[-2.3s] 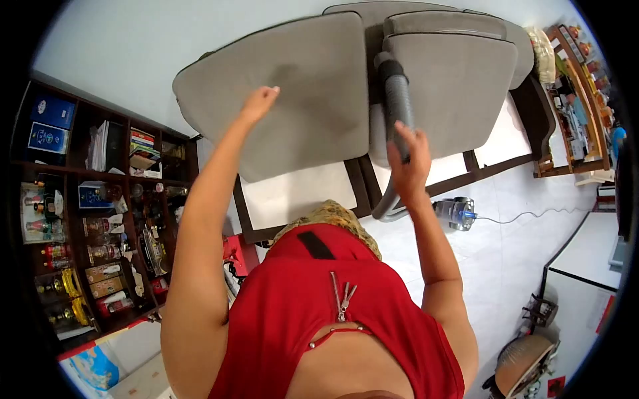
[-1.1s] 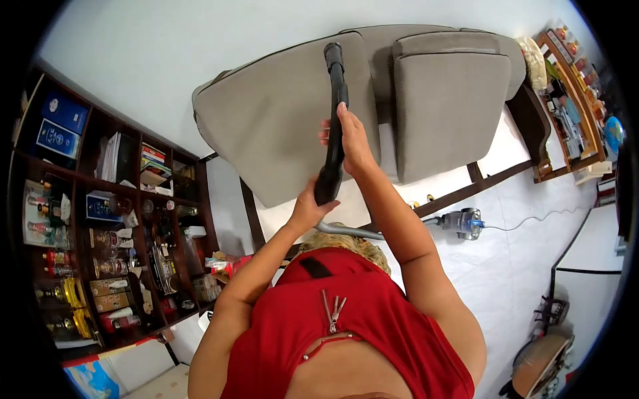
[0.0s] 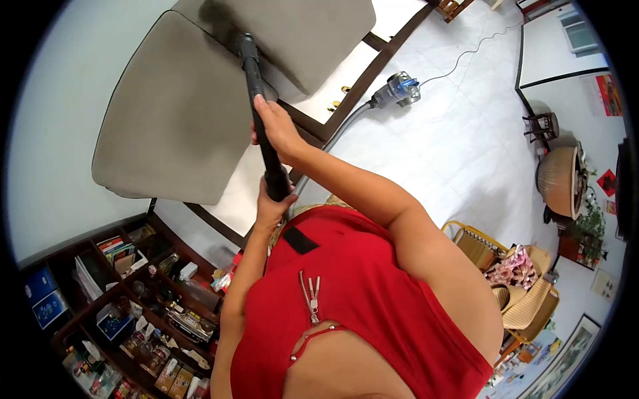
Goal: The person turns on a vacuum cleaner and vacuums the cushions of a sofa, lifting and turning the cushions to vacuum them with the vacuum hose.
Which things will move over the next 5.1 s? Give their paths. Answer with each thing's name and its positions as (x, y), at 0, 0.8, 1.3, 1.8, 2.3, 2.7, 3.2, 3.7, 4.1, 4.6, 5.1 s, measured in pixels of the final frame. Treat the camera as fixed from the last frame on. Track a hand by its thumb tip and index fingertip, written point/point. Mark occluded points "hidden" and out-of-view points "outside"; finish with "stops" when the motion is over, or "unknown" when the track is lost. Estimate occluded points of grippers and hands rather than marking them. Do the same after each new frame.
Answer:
vacuum hose with black handle and nozzle: (263, 125) (319, 76) (358, 59) (366, 69) (359, 78) (365, 73) (345, 77) (257, 93) (243, 78) (166, 75) (146, 118)
left hand: (298, 194)/(279, 174) (340, 117)/(325, 109) (387, 91)/(370, 83) (401, 88)/(389, 80) (398, 94)/(385, 86) (401, 89)/(388, 82) (390, 102)/(373, 99) (316, 106)/(297, 112) (308, 97)/(272, 104) (279, 123)/(264, 129) (230, 172)/(225, 170)
right hand: (258, 96)/(254, 114) (356, 66)/(346, 68) (413, 79)/(413, 75) (406, 78)/(405, 74) (403, 82)/(402, 78) (402, 80)/(401, 75) (380, 108)/(371, 104) (334, 120)/(313, 103) (272, 108)/(262, 89) (167, 96)/(167, 86) (148, 131)/(152, 120)

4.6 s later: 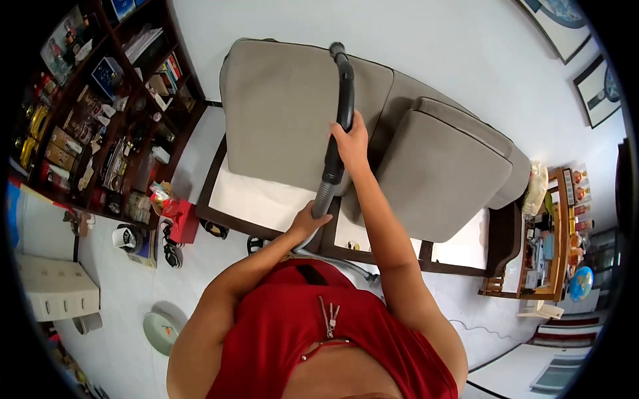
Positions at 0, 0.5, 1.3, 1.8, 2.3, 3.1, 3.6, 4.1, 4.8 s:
vacuum hose with black handle and nozzle: (345, 110) (302, 95) (291, 121) (296, 89) (295, 140) (285, 93) (275, 74) (271, 102) (271, 34)
left hand: (331, 216)/(321, 204) (272, 186)/(271, 178) (264, 189)/(262, 176) (284, 159)/(277, 161) (287, 199)/(286, 197) (255, 142)/(257, 142) (258, 134)/(270, 141) (258, 170)/(267, 170) (251, 144)/(262, 145)
right hand: (332, 122)/(339, 118) (291, 100)/(301, 101) (278, 127)/(284, 128) (284, 96)/(303, 82) (285, 147)/(303, 129) (280, 104)/(293, 82) (260, 80)/(276, 61) (254, 103)/(269, 84) (262, 37)/(273, 22)

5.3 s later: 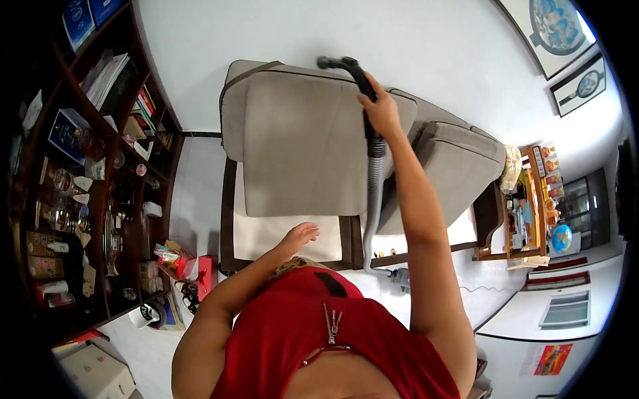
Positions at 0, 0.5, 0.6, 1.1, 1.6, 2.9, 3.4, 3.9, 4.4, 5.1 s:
vacuum hose with black handle and nozzle: (366, 90) (399, 115) (403, 115) (398, 121) (407, 115) (433, 178) (445, 118) (447, 146) (437, 183) (451, 146)
left hand: (316, 232)/(317, 227) (311, 229)/(311, 225) (309, 231)/(309, 228) (307, 225)/(308, 223) (317, 217)/(316, 218) (405, 217)/(401, 210) (407, 220)/(399, 213) (394, 218)/(387, 211) (393, 224)/(388, 216) (394, 227)/(388, 219)
right hand: (359, 96)/(367, 74) (393, 118)/(405, 101) (395, 117)/(408, 101) (391, 127)/(405, 112) (402, 119)/(412, 104) (427, 185)/(441, 170) (443, 119)/(446, 107) (444, 150)/(451, 136) (433, 188)/(443, 175) (447, 149)/(455, 137)

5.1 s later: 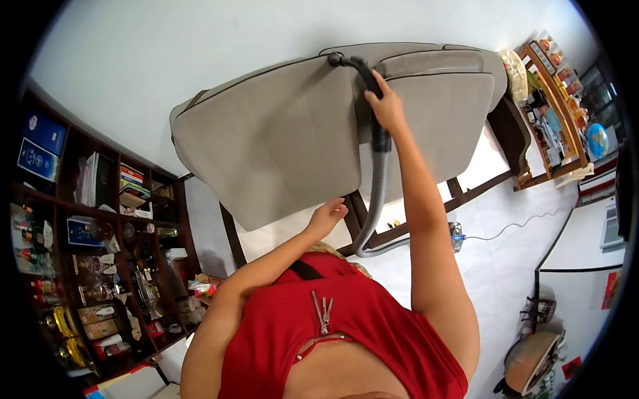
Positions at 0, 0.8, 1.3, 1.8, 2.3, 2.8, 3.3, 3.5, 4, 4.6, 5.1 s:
vacuum hose with black handle and nozzle: (373, 86) (359, 78) (346, 53) (360, 123) (383, 136) (385, 84) (390, 137) (393, 159) (399, 108) (408, 121) (406, 160)
left hand: (345, 210)/(342, 201) (358, 216)/(353, 204) (352, 213)/(348, 202) (351, 210)/(345, 200) (354, 212)/(348, 201) (347, 210)/(341, 200) (349, 213)/(344, 204) (352, 213)/(347, 204) (360, 213)/(356, 205) (346, 215)/(341, 207) (360, 216)/(356, 209)
right hand: (367, 93)/(375, 72) (353, 85)/(361, 66) (339, 55)/(340, 37) (355, 135)/(362, 109) (381, 143)/(395, 121) (380, 87)/(387, 69) (386, 144)/(395, 128) (389, 167)/(398, 150) (395, 114)/(402, 100) (407, 125)/(410, 115) (403, 161)/(409, 148)

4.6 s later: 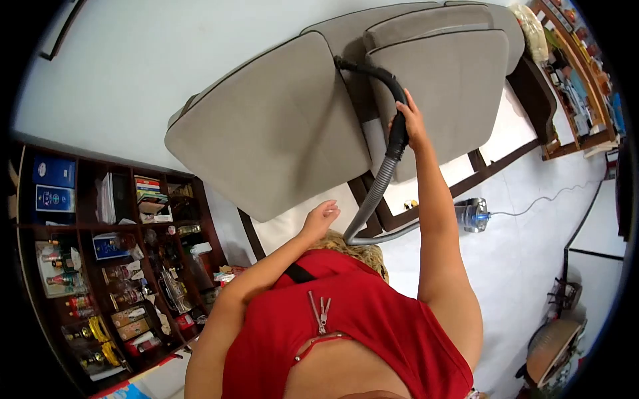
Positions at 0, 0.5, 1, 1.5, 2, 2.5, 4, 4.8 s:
vacuum hose with black handle and nozzle: (399, 98) (403, 144) (336, 120) (355, 178) (299, 126) (259, 190) (195, 176) (159, 188)
left hand: (338, 212)/(334, 202) (353, 213)/(350, 203) (335, 214)/(332, 205) (337, 220)/(334, 211) (318, 213)/(312, 202) (275, 222)/(283, 215) (215, 213)/(234, 206) (169, 211)/(182, 196)
right hand: (398, 104)/(403, 90) (398, 146)/(406, 129) (331, 134)/(339, 106) (352, 187)/(358, 163) (296, 139)/(303, 111) (259, 200)/(260, 174) (191, 191)/(185, 168) (158, 197)/(151, 178)

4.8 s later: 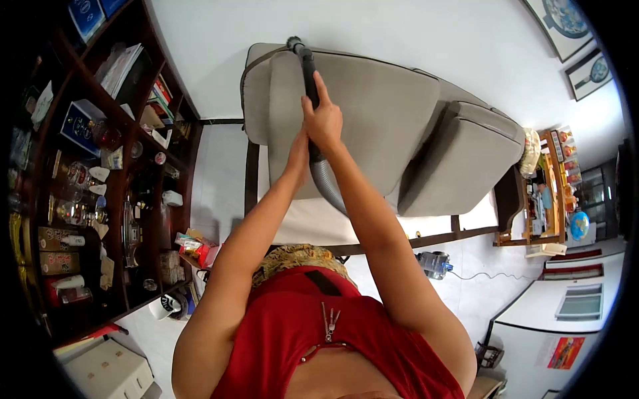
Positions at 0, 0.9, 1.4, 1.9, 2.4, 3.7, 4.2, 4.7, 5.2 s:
vacuum hose with black handle and nozzle: (312, 92) (308, 135) (285, 119) (306, 173) (331, 104) (313, 175) (302, 187) (300, 192) (292, 179)
left hand: (305, 123)/(313, 120) (305, 172)/(314, 163) (286, 149)/(302, 140) (307, 194)/(321, 195) (326, 141)/(333, 140) (314, 159)/(314, 166) (303, 173)/(303, 180) (303, 177)/(302, 186) (292, 157)/(291, 165)
right hand: (306, 99)/(319, 74) (302, 146)/(313, 117) (280, 131)/(286, 102) (303, 182)/(305, 156) (325, 113)/(337, 89) (309, 189)/(319, 167) (303, 205)/(310, 183) (301, 209)/(307, 189) (291, 211)/(303, 181)

